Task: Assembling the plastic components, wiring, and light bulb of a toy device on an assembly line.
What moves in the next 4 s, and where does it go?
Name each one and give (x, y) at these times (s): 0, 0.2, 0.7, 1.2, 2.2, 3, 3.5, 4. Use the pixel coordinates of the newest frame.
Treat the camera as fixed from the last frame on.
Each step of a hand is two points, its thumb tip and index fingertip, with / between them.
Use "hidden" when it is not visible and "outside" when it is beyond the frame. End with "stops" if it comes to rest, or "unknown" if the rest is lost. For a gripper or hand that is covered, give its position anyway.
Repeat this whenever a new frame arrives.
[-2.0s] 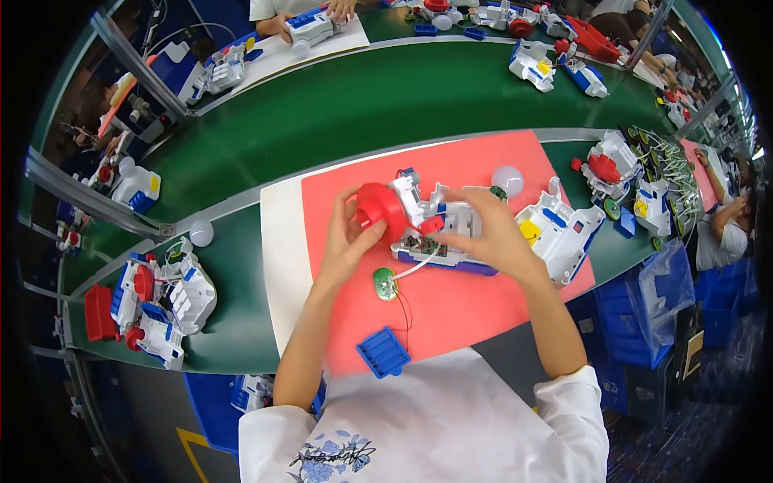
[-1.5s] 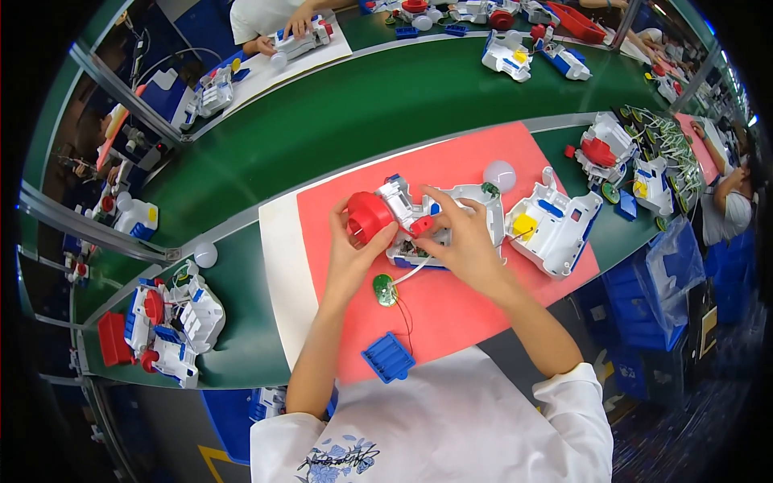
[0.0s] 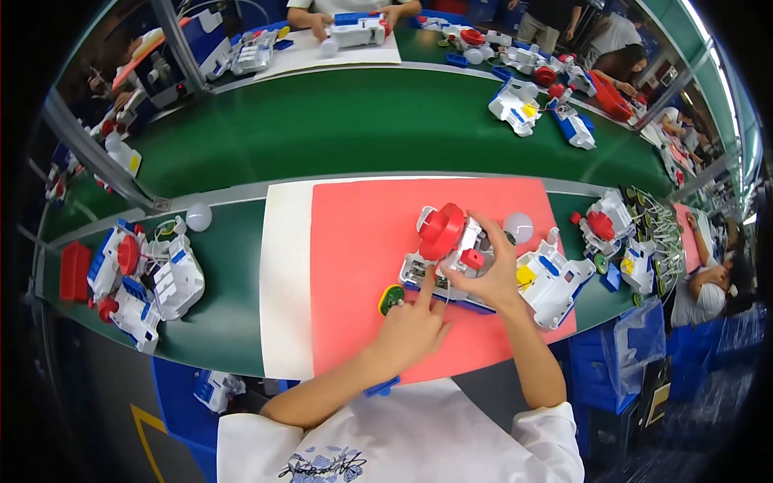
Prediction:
red and white lens assembly: (451, 238) (431, 247) (415, 241) (430, 234) (420, 222) (427, 229) stops
toy housing half with bulb: (449, 283) (449, 283) (449, 283) (449, 283) (450, 246) (468, 257) stops
white and blue housing cover: (553, 280) (553, 280) (553, 280) (553, 280) (553, 280) (534, 281) (548, 292) (533, 236)
yellow button with green circuit board: (391, 301) (394, 313) (397, 325) (390, 313) (390, 313) (390, 313) (378, 311) (387, 221)
blue ribbed battery compartment: (382, 386) (382, 386) (382, 386) (382, 386) (382, 386) (382, 386) (391, 373) (364, 227)
left hand: (445, 323)/(433, 305) (449, 332)/(432, 316) (434, 338)/(427, 322) (420, 234)/(419, 212) (397, 232)/(391, 199) (380, 331)/(386, 307) (397, 383)/(394, 334) (392, 190)/(392, 191)
right hand: (447, 272)/(472, 212) (434, 285)/(454, 224) (427, 287)/(442, 225) (424, 282)/(453, 216) (419, 280)/(439, 218) (549, 292)/(578, 275) (558, 318)/(604, 300) (526, 279)/(581, 273)

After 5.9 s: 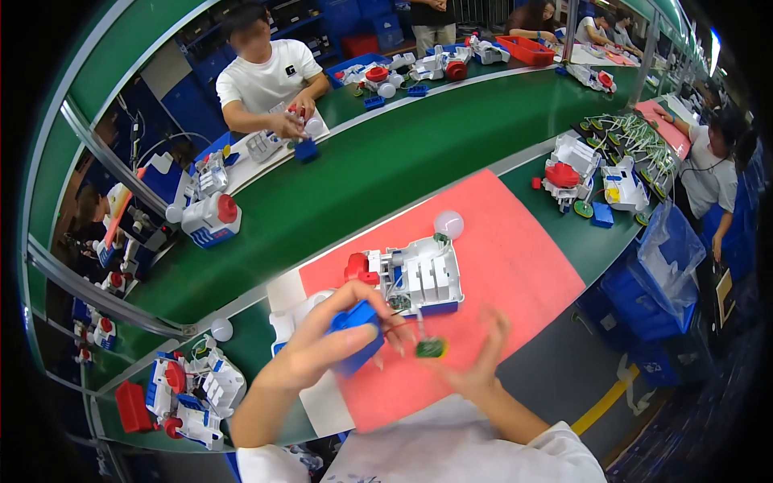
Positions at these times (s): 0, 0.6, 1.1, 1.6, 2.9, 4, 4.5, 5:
yellow button with green circuit board: (430, 349) (437, 327) (440, 317) (446, 315) (459, 285) (485, 295) (482, 293) (469, 278)
blue ribbed battery compartment: (355, 336) (373, 296) (515, 279) hidden hidden hidden (411, 349) (411, 349)
left hand: (375, 322)/(388, 304) (348, 248)/(403, 282) (515, 242)/(494, 234) (487, 339)/(463, 306) (432, 339)/(431, 334) (420, 301)/(423, 269) (443, 299)/(434, 272) (451, 295)/(437, 270)
right hand: (417, 366)/(431, 345) (385, 331)/(393, 294) (461, 307)/(445, 301) (440, 318)/(443, 297) (436, 292)/(437, 289) (483, 314)/(470, 287) (479, 305)/(472, 285) (471, 292)/(462, 268)

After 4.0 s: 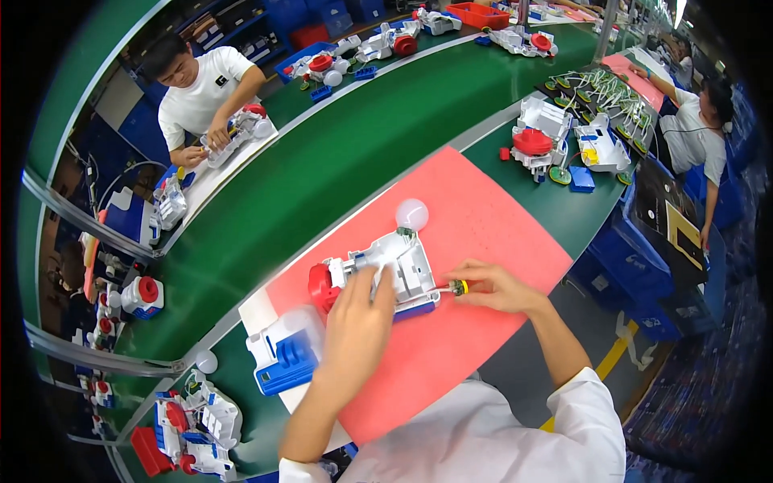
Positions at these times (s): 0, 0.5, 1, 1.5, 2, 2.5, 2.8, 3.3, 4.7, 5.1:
yellow button with green circuit board: (459, 287) (454, 286) (433, 274) (432, 282) stops
blue ribbed battery compartment: hidden (388, 358) (388, 358) (388, 358) (388, 358) (381, 354) (375, 341) (365, 314) (377, 321) (380, 321)
left hand: (389, 306)/(386, 272) (416, 297)/(401, 269) (423, 291)/(404, 267) (428, 292)/(410, 269) (407, 290)/(393, 261) (392, 371)/(362, 359) (363, 354)/(364, 332) (357, 336)/(348, 328) (365, 334)/(351, 327) (366, 337)/(356, 330)
right hand: (460, 307)/(441, 281) (454, 298)/(443, 278) (443, 287)/(429, 263) (453, 294)/(438, 268) (447, 302)/(435, 278) (405, 358)/(398, 343) (386, 346)/(359, 332) (398, 309)/(371, 307) (408, 313)/(389, 312) (413, 314)/(394, 310)

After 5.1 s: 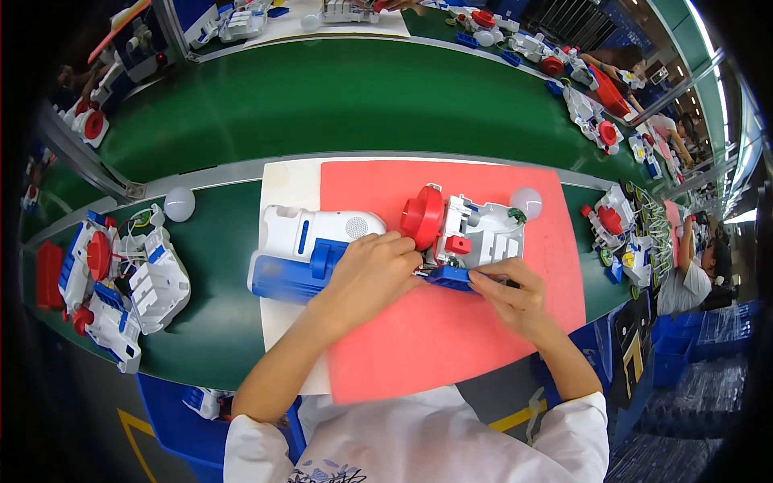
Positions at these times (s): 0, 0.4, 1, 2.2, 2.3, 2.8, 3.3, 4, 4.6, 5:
red and white lens assembly: (435, 221) (435, 221) (435, 221) (435, 221) (435, 221) (435, 221) (435, 221) (420, 225) (402, 280) hidden
toy housing half with bulb: (486, 244) (486, 244) (486, 244) (486, 244) (486, 244) (486, 244) (486, 244) (483, 249) (487, 263) (498, 250)
white and blue housing cover: (309, 251) (309, 251) (322, 255) (569, 222) (575, 218) (520, 217) (475, 232) (467, 242) (470, 289) (471, 284)
left hand: (415, 284)/(408, 271) (414, 285)/(408, 270) (286, 314)/(302, 217) (500, 235)/(499, 214) (498, 257)/(496, 242) (489, 186)/(490, 175) (410, 144)/(405, 142) (421, 195)/(404, 193) (416, 310)/(418, 234) (456, 294)/(445, 206)
right hand: (476, 289)/(471, 275) (474, 290)/(472, 278) (467, 284)/(444, 269) (579, 261)/(564, 201) (596, 262)/(561, 209) (537, 279)/(523, 174) (493, 285)/(473, 202) (504, 237)/(510, 205) (483, 277)/(507, 233) (475, 281)/(511, 215)

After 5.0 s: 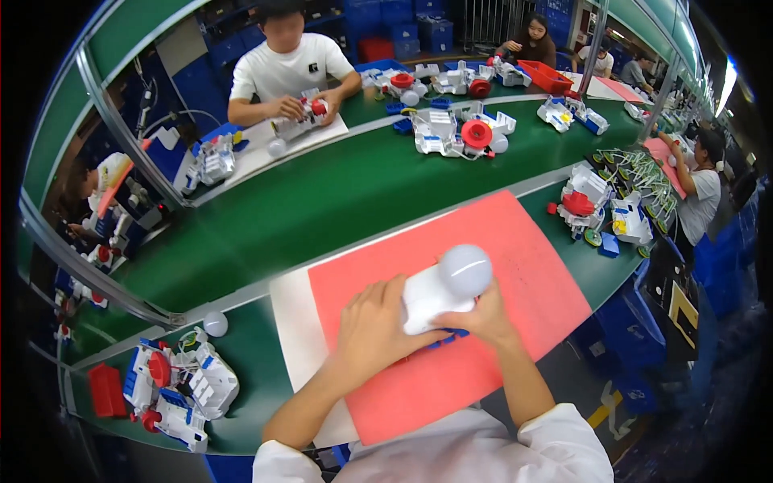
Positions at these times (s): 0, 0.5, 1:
toy housing half with bulb: (425, 295) (373, 314) (346, 336)
white and blue housing cover: (432, 326) (387, 343) (358, 364)
yellow button with green circuit board: hidden (426, 312) (386, 338)
left hand: (429, 338)/(393, 273) (382, 363)/(328, 288) (335, 381)/(304, 308)
right hand: (433, 323)/(449, 258) (390, 376)/(411, 279) (366, 391)/(402, 282)

